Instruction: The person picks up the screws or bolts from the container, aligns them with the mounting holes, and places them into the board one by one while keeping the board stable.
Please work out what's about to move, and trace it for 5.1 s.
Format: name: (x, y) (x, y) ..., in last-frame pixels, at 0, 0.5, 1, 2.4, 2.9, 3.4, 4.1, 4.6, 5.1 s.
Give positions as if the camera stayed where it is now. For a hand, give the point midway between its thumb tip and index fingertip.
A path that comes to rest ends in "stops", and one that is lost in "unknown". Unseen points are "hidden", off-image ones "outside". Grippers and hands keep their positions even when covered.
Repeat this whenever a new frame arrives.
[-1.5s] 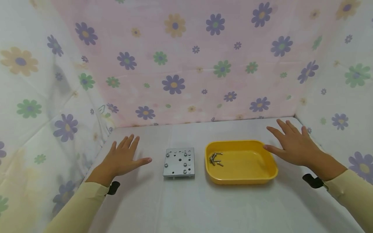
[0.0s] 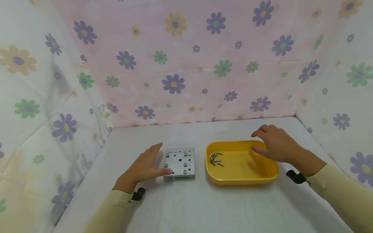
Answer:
left hand: (163, 157) (166, 160) (168, 162) stops
right hand: (248, 144) (245, 148) (239, 151) (221, 152) (215, 156) (212, 157) (213, 158) (215, 159) (218, 157)

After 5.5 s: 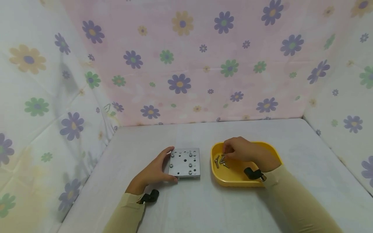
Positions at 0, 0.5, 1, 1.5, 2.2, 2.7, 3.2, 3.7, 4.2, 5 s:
silver screw: (223, 157) (220, 157) (219, 154) (215, 149) (204, 144) (191, 146) (188, 149) (185, 155) (185, 158) (185, 158)
right hand: (220, 156) (215, 159) (214, 154) (210, 148) (200, 144) (187, 145) (182, 148) (179, 152) (179, 155) (178, 156)

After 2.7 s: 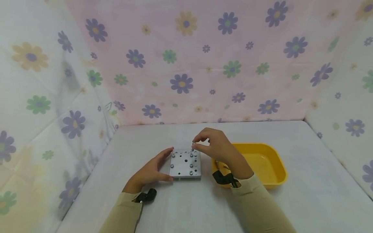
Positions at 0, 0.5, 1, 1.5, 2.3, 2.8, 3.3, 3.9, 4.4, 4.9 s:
silver screw: (193, 146) (189, 149) (186, 155) (186, 158) stops
right hand: (189, 145) (183, 149) (180, 152) (180, 155) (180, 156) (180, 156) (181, 157) stops

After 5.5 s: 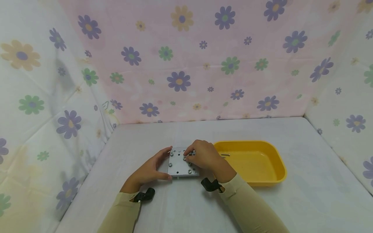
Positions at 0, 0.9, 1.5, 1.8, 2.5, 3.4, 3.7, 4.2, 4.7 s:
right hand: (181, 157) (180, 155) (185, 149) (187, 148) (199, 147) (210, 149) (212, 149) (213, 149) (213, 156)

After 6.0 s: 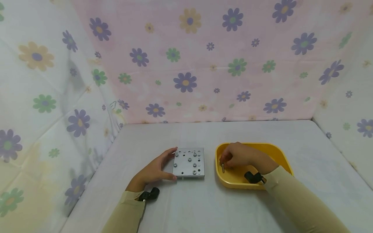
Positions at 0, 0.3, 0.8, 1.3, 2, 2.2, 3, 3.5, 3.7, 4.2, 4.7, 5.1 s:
silver screw: (223, 168) (224, 169) (223, 168) (222, 167) (220, 164) (220, 162) (218, 159) (220, 157) (220, 156) (218, 154) (217, 153) (213, 156)
right hand: (219, 166) (220, 167) (221, 167) (220, 166) (218, 164) (217, 162) (214, 157) (215, 155) (214, 154) (213, 153) (212, 152) (209, 156)

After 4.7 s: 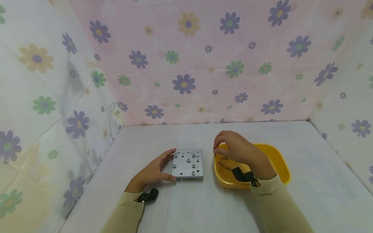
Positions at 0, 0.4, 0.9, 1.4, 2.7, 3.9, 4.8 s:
silver screw: (215, 153) (212, 156) (209, 159) (205, 162) (200, 167) (199, 167) (195, 169)
right hand: (211, 153) (207, 156) (204, 159) (200, 161) (196, 167) (195, 166) (192, 168)

